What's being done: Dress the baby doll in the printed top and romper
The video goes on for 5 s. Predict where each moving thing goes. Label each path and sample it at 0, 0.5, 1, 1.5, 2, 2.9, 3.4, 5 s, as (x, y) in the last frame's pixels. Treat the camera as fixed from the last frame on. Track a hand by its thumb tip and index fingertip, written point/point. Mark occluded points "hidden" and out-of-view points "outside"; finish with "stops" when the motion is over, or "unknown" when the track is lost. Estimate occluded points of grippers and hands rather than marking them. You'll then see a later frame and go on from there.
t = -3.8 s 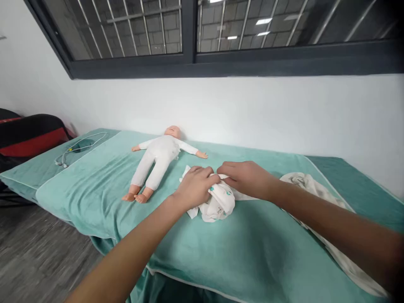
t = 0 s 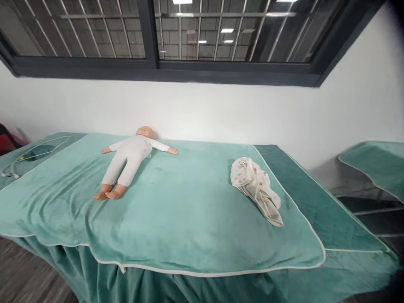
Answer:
white printed baby top: hidden hidden (215, 165) (181, 167) (184, 163) (192, 167) (215, 176) (175, 175)
white printed romper pants: (254, 185) (254, 185) (238, 173) (216, 176) (215, 174) (224, 164) (205, 105) hidden

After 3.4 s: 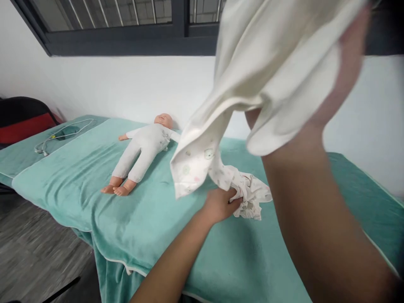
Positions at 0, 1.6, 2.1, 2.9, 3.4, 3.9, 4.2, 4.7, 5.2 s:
white printed baby top: (248, 192) (193, 182) (214, 193) (227, 206) (224, 206) (235, 217) (244, 200) (247, 179) (248, 175)
white printed romper pants: (271, 76) hidden (344, 243) stops
left hand: (240, 200)/(235, 205) (213, 172)/(219, 167) (275, 218)/(278, 208) (206, 174)/(212, 171) (218, 168)/(220, 167) (224, 151)/(233, 146) (238, 147)/(226, 145) (208, 144)/(211, 145) (186, 149)/(189, 144)

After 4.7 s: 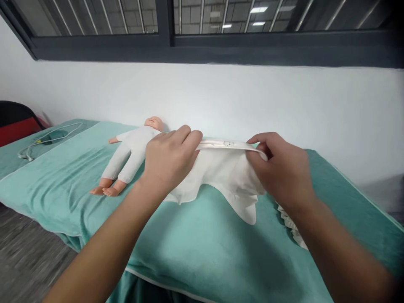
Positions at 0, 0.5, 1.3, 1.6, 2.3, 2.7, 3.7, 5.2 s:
white printed baby top: (222, 171) (225, 169) (216, 188) (207, 185) (208, 178) stops
left hand: (188, 142)/(192, 142) (170, 147)/(173, 142) (176, 154)/(168, 156) (191, 171)/(194, 166) (199, 161)/(195, 154) (201, 163)/(195, 157) (203, 173)/(197, 166) (199, 192)/(195, 199)
right hand: (255, 154)/(249, 146) (294, 156)/(280, 145) (261, 162)/(255, 159) (219, 174)/(217, 166) (219, 165)/(229, 156) (221, 166)/(225, 161) (208, 179)/(213, 170) (215, 182)/(221, 172)

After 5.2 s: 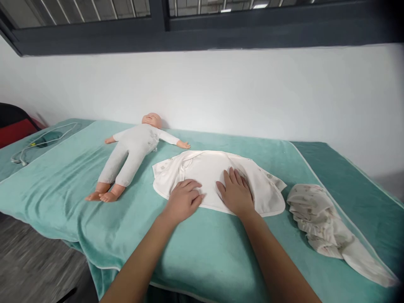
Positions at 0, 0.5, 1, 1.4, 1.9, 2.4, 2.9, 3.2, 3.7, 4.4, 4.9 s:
left hand: (203, 195)/(198, 201) (198, 191)/(196, 199) (193, 187)/(188, 198) (192, 185)/(187, 196) (191, 184)/(187, 196) (193, 188)/(188, 198) (195, 188)/(189, 199) (193, 188)/(187, 199) (191, 187)/(186, 199) stops
right hand: (219, 182)/(226, 171) (211, 191)/(217, 176) (209, 191)/(213, 178) (195, 177)/(200, 166) (182, 170)/(186, 160) (210, 166)/(215, 157) (216, 173)/(221, 164) (214, 185)/(219, 173) unknown

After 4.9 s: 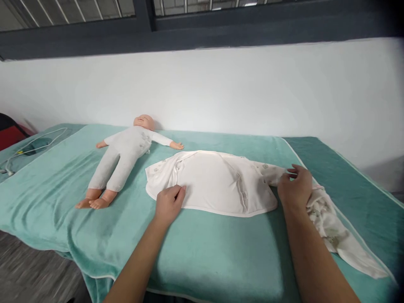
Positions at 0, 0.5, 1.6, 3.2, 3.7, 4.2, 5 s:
baby doll: (129, 146) (129, 146) (129, 146) (132, 140) (196, 157) (201, 171) (212, 175)
white printed baby top: (211, 183) (210, 184) (204, 180) (235, 188) (235, 188) (235, 188) (183, 184)
left hand: (184, 187)/(177, 199) (164, 179)/(166, 178) (146, 180)/(152, 178) (123, 137)/(134, 145) (186, 152)/(192, 153) (188, 169)/(191, 177) (171, 162)/(171, 162)
right hand: (287, 173)/(292, 165) (257, 178)/(256, 172) (182, 193)/(186, 177) (144, 122)/(155, 124) (203, 125)/(213, 126) (205, 137)/(211, 129) (181, 157)/(185, 153)

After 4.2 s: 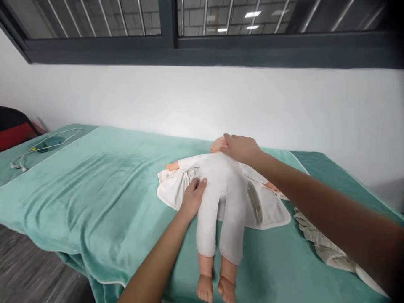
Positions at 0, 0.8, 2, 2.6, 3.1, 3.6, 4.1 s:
baby doll: (221, 181) (231, 186) (240, 182) (253, 182) stops
white printed baby top: (252, 200) (195, 192) (196, 194) (193, 187) (186, 187) (183, 187) (198, 180)
left hand: (204, 178)/(206, 186) (184, 169)/(183, 169) (194, 174)/(196, 173) (171, 174)/(168, 167) (157, 167)/(156, 167) (188, 161)/(184, 165) (221, 156)/(220, 159)
right hand: (220, 148)/(224, 140) (194, 165)/(198, 161) (198, 167)/(197, 165) (257, 167)/(255, 168) (252, 167)/(250, 166) (237, 170)/(240, 161) (232, 173)/(235, 162)

